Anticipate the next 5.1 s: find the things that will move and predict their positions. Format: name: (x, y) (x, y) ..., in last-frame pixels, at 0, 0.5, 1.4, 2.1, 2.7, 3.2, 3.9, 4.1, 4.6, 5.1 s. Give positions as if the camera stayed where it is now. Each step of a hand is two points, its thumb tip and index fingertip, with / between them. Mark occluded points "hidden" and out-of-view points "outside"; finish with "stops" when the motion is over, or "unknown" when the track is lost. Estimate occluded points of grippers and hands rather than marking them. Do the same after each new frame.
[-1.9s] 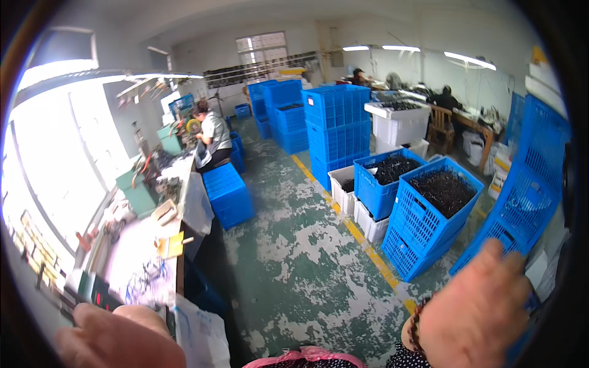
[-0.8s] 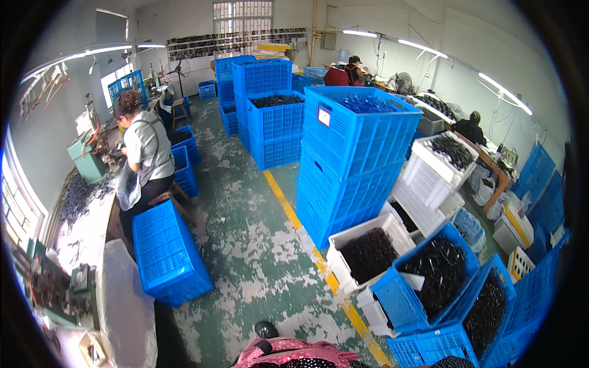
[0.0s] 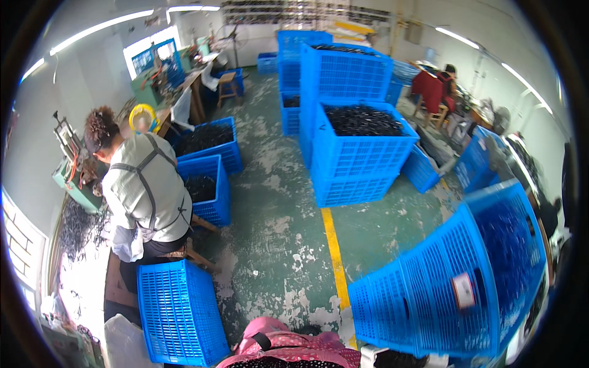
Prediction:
left hand: (236, 317)/(237, 310) (182, 197)/(182, 196) (199, 125)/(198, 129) (234, 85)/(234, 88) (210, 83)/(212, 84) (196, 78)/(196, 79) (208, 74)/(209, 76) (209, 73)/(209, 74) (188, 72)/(187, 71) (185, 65)/(185, 64)
right hand: (344, 332)/(345, 328) (306, 206)/(308, 210) (280, 102)/(282, 106) (262, 83)/(264, 85) (239, 77)/(239, 78) (208, 55)/(207, 54) (204, 64)/(203, 63) stops

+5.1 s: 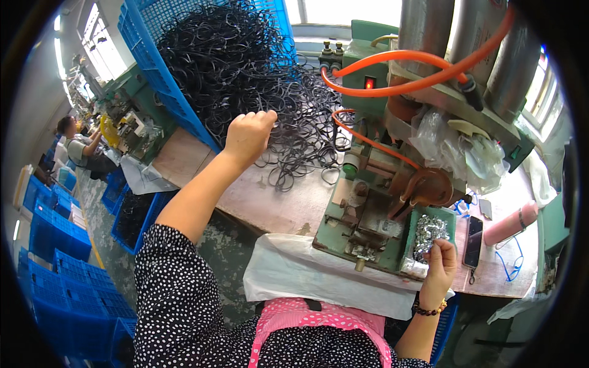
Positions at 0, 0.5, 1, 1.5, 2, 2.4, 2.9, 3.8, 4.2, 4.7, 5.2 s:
black eyeglass frame: hidden (274, 200) (273, 206) (303, 189) (321, 169) (325, 165) (332, 167) (334, 169) (343, 205) (374, 231) (401, 234)
left hand: (269, 125)/(269, 122) (275, 204)/(279, 196) (279, 206)/(282, 200) (314, 196)/(322, 181) (334, 177)/(340, 162) (336, 176)/(344, 162) (341, 178)/(348, 165) (337, 179)/(345, 168) (349, 207)/(359, 198) (374, 235)/(381, 222) (386, 238)/(389, 224)
right hand: (434, 247)/(435, 242) (420, 255)/(422, 247) (411, 247)/(417, 241) (402, 240)/(406, 233) (384, 226)/(401, 207) (383, 224)/(402, 202) (383, 222)/(401, 204) (383, 221)/(402, 204) (385, 224)/(405, 200) (443, 240)/(453, 227) (421, 251)/(425, 248)

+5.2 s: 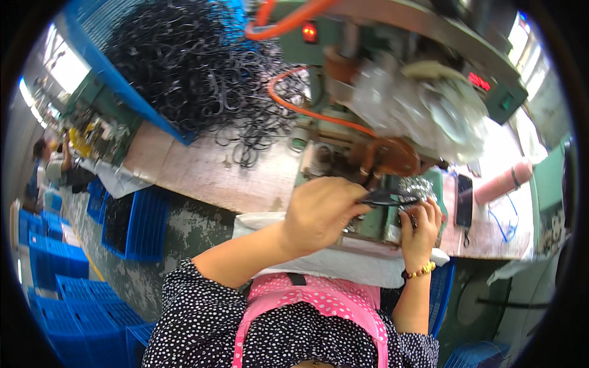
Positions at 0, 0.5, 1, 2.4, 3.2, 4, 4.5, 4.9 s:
black eyeglass frame: (382, 199) (334, 264) stops
black eyeglass frame: hidden hidden (260, 164) (304, 148) (305, 149) (370, 198) (385, 195) (386, 191)
left hand: (361, 208)/(361, 191) (252, 146)/(248, 135) (250, 157)/(250, 152) (279, 147)/(292, 138) (287, 147)/(296, 139) (355, 211)/(357, 194) (359, 207)/(359, 188) (249, 163)/(242, 150)
right hand: (406, 215)/(411, 212) (418, 209)/(421, 206) (415, 214)/(415, 209) (388, 203)/(394, 192) (355, 192)/(378, 163) (435, 209)/(439, 199) (409, 212)/(411, 209) (419, 208)/(420, 206)

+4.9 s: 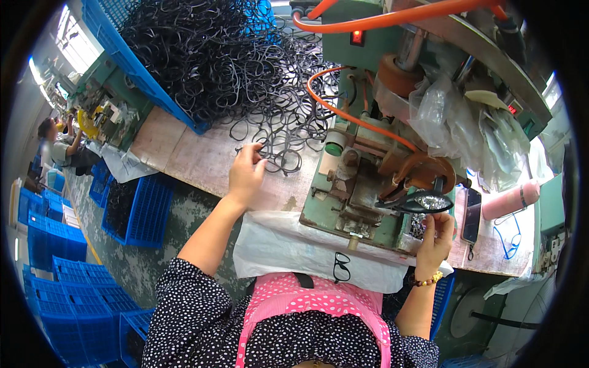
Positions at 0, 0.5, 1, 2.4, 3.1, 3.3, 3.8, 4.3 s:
black eyeglass frame: (258, 155) (248, 158) (233, 174) (395, 200) (398, 197) (404, 199) stops
black eyeglass frame: hidden (266, 161) (263, 217) (378, 232) (392, 226) (385, 245) (363, 243) (377, 243)
left hand: (265, 158)/(258, 145) (235, 158)/(232, 156) (231, 181)/(228, 168) (370, 209)/(373, 195) (373, 208)/(374, 193) (368, 226)/(370, 208) (376, 219)/(366, 258) (394, 221)/(376, 263)
right hand: (430, 218)/(432, 217) (426, 224)/(428, 218) (425, 219)/(428, 215) (440, 216)/(450, 202) (421, 223)/(423, 220) stops

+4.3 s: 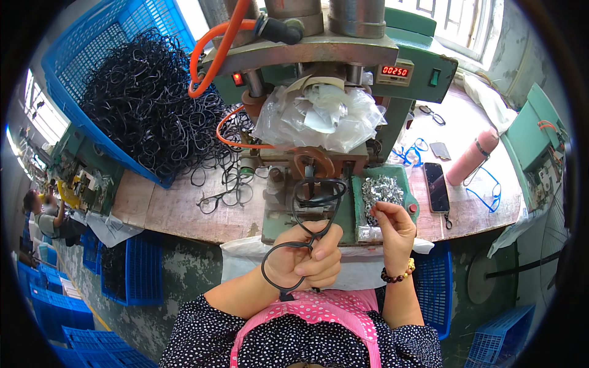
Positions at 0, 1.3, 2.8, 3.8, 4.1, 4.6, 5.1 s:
black eyeglass frame: (308, 237) (271, 230) (320, 197) (338, 192) (342, 189) stops
black eyeglass frame: (225, 198) (225, 198) (225, 198) (225, 198) (225, 198) (214, 210) (225, 217)
left hand: (320, 215)/(311, 255) (270, 251)/(279, 239) (296, 207)/(306, 195) (305, 212)/(302, 199) (238, 211)/(235, 202) (221, 219)/(219, 210) (217, 218)/(218, 210)
right hand: (378, 213)/(376, 206) (352, 208)/(353, 200) (364, 195)/(370, 177) (381, 209)/(383, 207) (386, 207)/(387, 204) (383, 211)/(382, 204) (386, 211)/(386, 205)

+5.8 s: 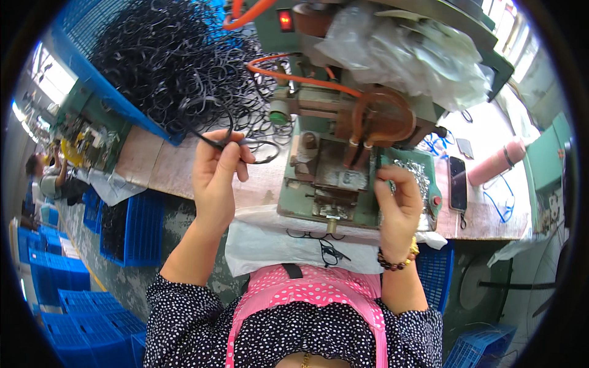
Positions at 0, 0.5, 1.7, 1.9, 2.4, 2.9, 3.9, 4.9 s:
black eyeglass frame: (232, 140) (286, 143) (368, 177) (372, 172) stops
black eyeglass frame: hidden hidden (241, 154) (241, 154) (241, 154) (253, 162) (242, 165) (250, 159)
left hand: (232, 145)/(236, 137) (284, 156)/(289, 141) (347, 194)/(344, 174) (356, 192)/(349, 174) (241, 173)/(238, 166) (242, 159)/(239, 157) (244, 167)/(247, 157) (250, 170)/(243, 163)
right hand: (378, 186)/(381, 177) (346, 175)/(365, 145) (403, 202)/(406, 192) (399, 196)/(402, 193) (400, 194)/(403, 194) (410, 194)/(411, 189) (397, 197)/(397, 188) (399, 198)/(398, 188)

